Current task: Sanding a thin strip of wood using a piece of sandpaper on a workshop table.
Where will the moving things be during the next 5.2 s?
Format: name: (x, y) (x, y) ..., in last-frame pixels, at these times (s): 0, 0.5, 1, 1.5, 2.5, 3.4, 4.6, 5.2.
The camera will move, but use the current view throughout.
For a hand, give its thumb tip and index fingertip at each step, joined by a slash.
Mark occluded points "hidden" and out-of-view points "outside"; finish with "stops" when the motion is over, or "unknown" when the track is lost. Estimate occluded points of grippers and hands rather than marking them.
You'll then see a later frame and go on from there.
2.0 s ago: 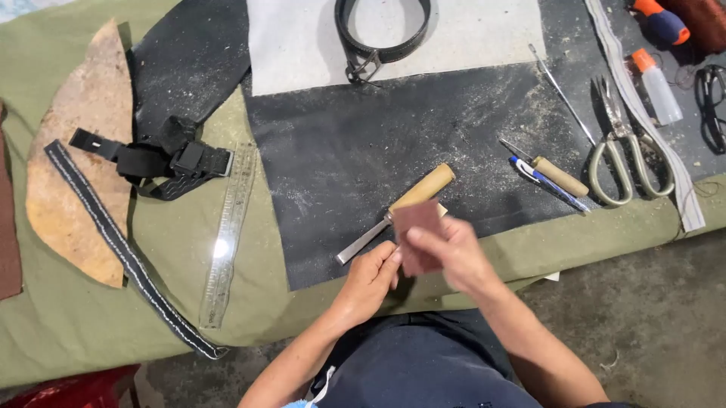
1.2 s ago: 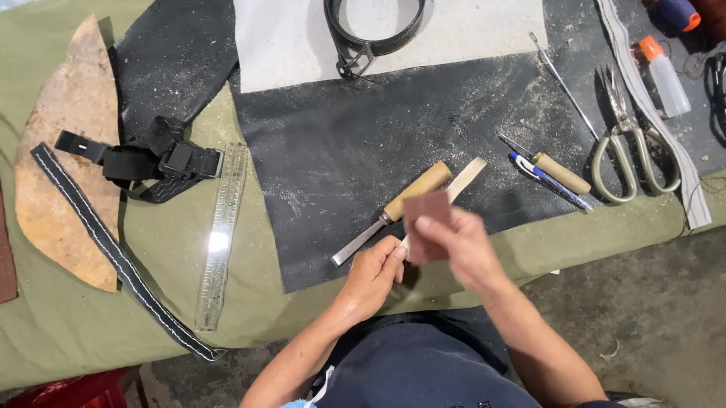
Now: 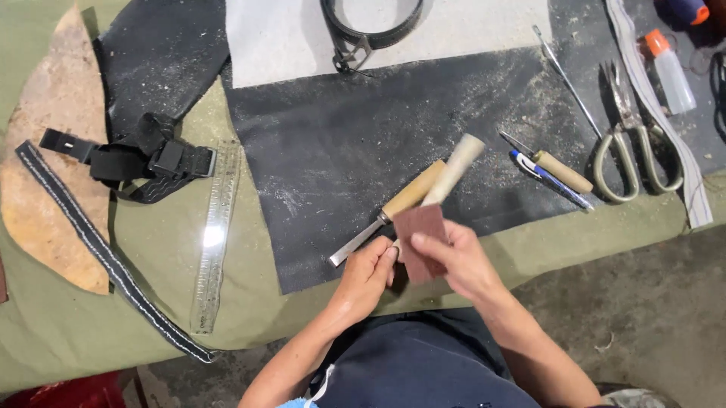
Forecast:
reddish-brown sandpaper piece: (421, 243) (452, 219) (438, 246) (503, 156) (529, 155) (412, 245) (416, 233) (501, 153)
thin pale flexible strip: (440, 189) (417, 216) (437, 182) (437, 211) (408, 192) (435, 183) (437, 184) (420, 198)
left hand: (391, 249)/(399, 264) (379, 247)/(392, 260) (398, 246)/(408, 259) (382, 263)/(394, 280) (364, 256)/(379, 269) (383, 252)/(392, 266) (387, 261)/(399, 276) (366, 270)/(378, 284)
right hand: (412, 241)/(413, 235) (444, 209)/(448, 204) (421, 248)/(428, 224) (501, 142)/(509, 145) (527, 139)/(528, 144) (398, 244)/(403, 230) (404, 227)/(406, 221) (500, 143)/(492, 132)

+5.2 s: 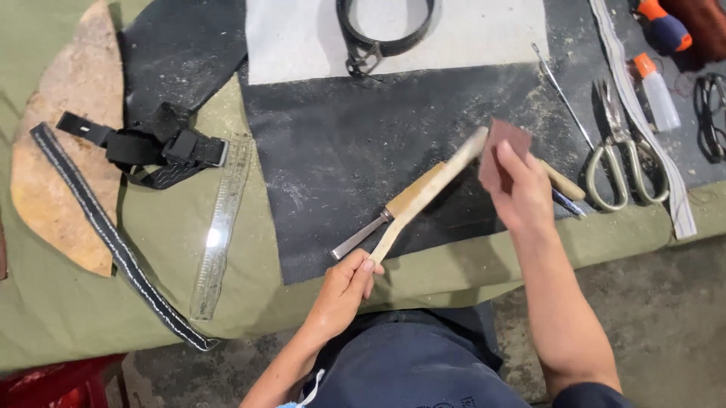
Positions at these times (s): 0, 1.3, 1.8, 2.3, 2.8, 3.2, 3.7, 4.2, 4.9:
reddish-brown sandpaper piece: (504, 156) (441, 222) (441, 213) (428, 212) (446, 191) (418, 219) (434, 190) (442, 190) (466, 187)
thin pale flexible strip: (425, 195) (422, 177) (425, 177) (453, 180) (466, 154) (447, 173) (456, 151) (460, 151) (425, 170)
left hand: (370, 262)/(380, 276) (379, 247)/(392, 257) (382, 245)/(395, 256) (381, 257)/(391, 269) (373, 259)/(384, 270) (378, 255)/(392, 264) (370, 259)/(384, 268) (371, 261)/(384, 270) (366, 254)/(381, 260)
right hand: (503, 146)/(495, 137) (433, 214)/(446, 218) (436, 211)/(447, 214) (419, 207)/(430, 210) (437, 179)/(447, 180) (406, 213)/(414, 212) (426, 181)/(434, 183) (434, 181)/(444, 184) (455, 181)/(472, 193)

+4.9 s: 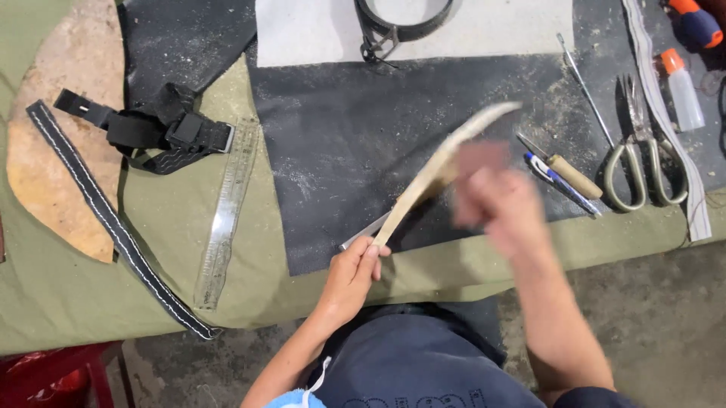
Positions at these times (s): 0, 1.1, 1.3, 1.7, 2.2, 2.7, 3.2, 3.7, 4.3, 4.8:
reddish-brown sandpaper piece: (480, 182) (507, 145) (420, 234) (409, 235) (480, 174) (410, 233) (454, 185) (404, 236) (425, 209) (422, 219)
thin pale flexible strip: (437, 163) (453, 167) (459, 151) (469, 156) (495, 138) (457, 138) (472, 145) (464, 138) (449, 124) (479, 143)
left hand: (372, 248)/(387, 255) (368, 263)/(382, 272) (385, 247)/(397, 256) (384, 253)/(396, 267) (381, 252)/(393, 265) (382, 243)/(389, 256) (381, 245)/(396, 257) (382, 244)/(392, 255) (379, 236)/(393, 247) (386, 242)/(400, 255)
right hand: (469, 176)/(485, 189) (504, 130)/(504, 141) (411, 230)/(413, 220) (394, 231)/(403, 235) (471, 158)/(481, 169) (398, 225)/(404, 211) (444, 171)/(452, 173) (383, 230)/(397, 227) (424, 201)/(434, 208) (412, 216)/(420, 209)

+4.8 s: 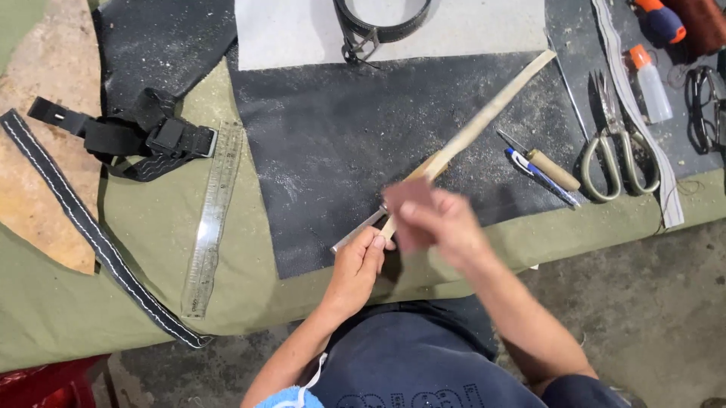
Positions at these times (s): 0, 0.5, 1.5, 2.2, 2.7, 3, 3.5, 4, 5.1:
reddish-brown sandpaper piece: (412, 214) (454, 171) (467, 165) (417, 216) (405, 222) (460, 164) (422, 196) (461, 178) (401, 244)
thin pale flexible strip: (465, 137) (482, 135) (495, 134) (479, 123) (484, 178) (430, 154) (459, 133) (457, 111) (433, 120)
left hand: (378, 239)/(391, 251) (376, 244)/(389, 258) (378, 235)/(380, 224) (387, 229)/(399, 249) (380, 237)/(379, 247) (371, 246)/(384, 265) (379, 252)/(388, 273) (394, 222)/(410, 236) (379, 248)/(393, 265)
right hand: (402, 211)/(410, 204) (447, 158)/(455, 162) (461, 154)/(465, 153) (409, 209)/(411, 202) (390, 222)/(394, 203) (453, 153)/(457, 147) (412, 191)/(420, 190) (445, 176)/(451, 166) (390, 245)/(388, 239)

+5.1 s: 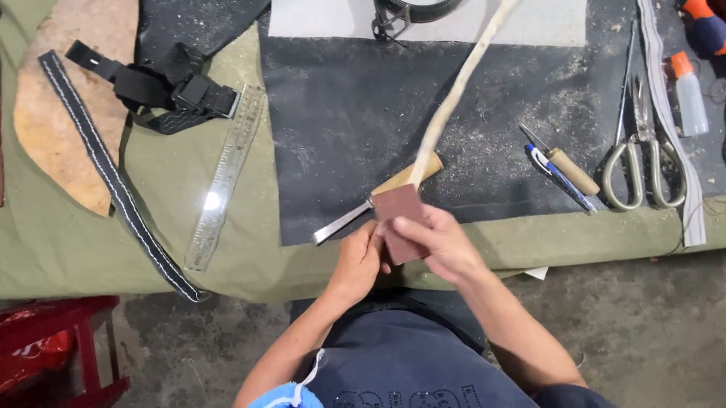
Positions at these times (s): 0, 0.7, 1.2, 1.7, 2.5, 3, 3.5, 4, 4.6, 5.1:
reddish-brown sandpaper piece: (402, 223) (398, 214) (425, 186) (460, 160) (489, 146) (478, 151) (433, 200) (509, 145) (500, 157) (426, 218)
thin pale flexible strip: (450, 102) (459, 111) (448, 143) (419, 196) (411, 192) (416, 197) (402, 221) (410, 185) (408, 188) (415, 178)
left hand: (380, 225)/(392, 244) (369, 234)/(378, 255) (357, 243)/(348, 225) (369, 253)/(372, 260) (376, 230)/(387, 247) (381, 235)/(389, 253) (395, 235)/(390, 234) (377, 230)/(389, 245) (373, 234)/(382, 251) (386, 230)/(398, 244)
right hand: (391, 222)/(389, 216) (389, 211)/(390, 206) (415, 179)/(421, 178) (448, 152)/(452, 145) (481, 138)/(489, 132) (469, 144)/(476, 142) (418, 205)/(429, 185) (497, 136)/(501, 135) (490, 150)/(504, 156) (414, 222)/(417, 199)

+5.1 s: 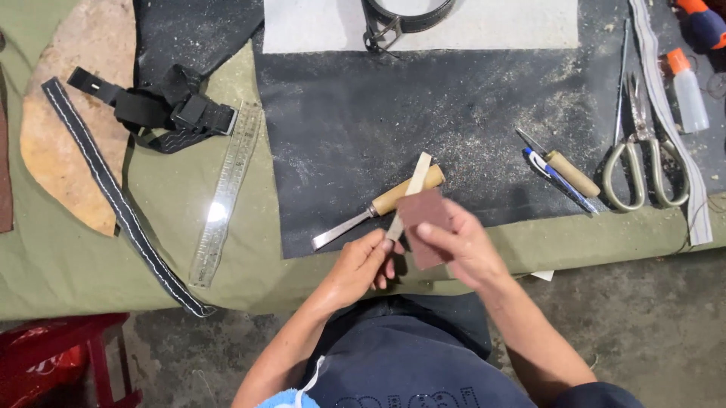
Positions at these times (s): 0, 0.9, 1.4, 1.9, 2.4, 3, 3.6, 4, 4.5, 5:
reddish-brown sandpaper piece: (427, 228) (450, 227) (500, 215) (454, 211) (417, 210) (442, 229) (408, 217) (533, 127) (406, 219) (422, 204)
thin pale flexible strip: (414, 187) (403, 182) (420, 258) (419, 232) (441, 180) (383, 166) (426, 177) (383, 184) (429, 189) (388, 211)
left hand: (387, 240)/(400, 253) (366, 258)/(378, 269) (371, 316)/(383, 327) (364, 304)/(377, 316) (371, 264)/(381, 280) (347, 229)/(366, 241) (360, 257)/(370, 273) (337, 257)/(351, 270) (353, 267)/(363, 285) (358, 253)/(351, 231)
right hand: (414, 232)/(416, 209) (443, 226)/(459, 230) (495, 207)/(496, 208) (444, 204)/(454, 204) (406, 210)/(414, 204) (433, 228)/(446, 196) (397, 217)/(396, 207) (517, 117)/(525, 117) (399, 217)/(398, 211) (409, 205)/(409, 198)

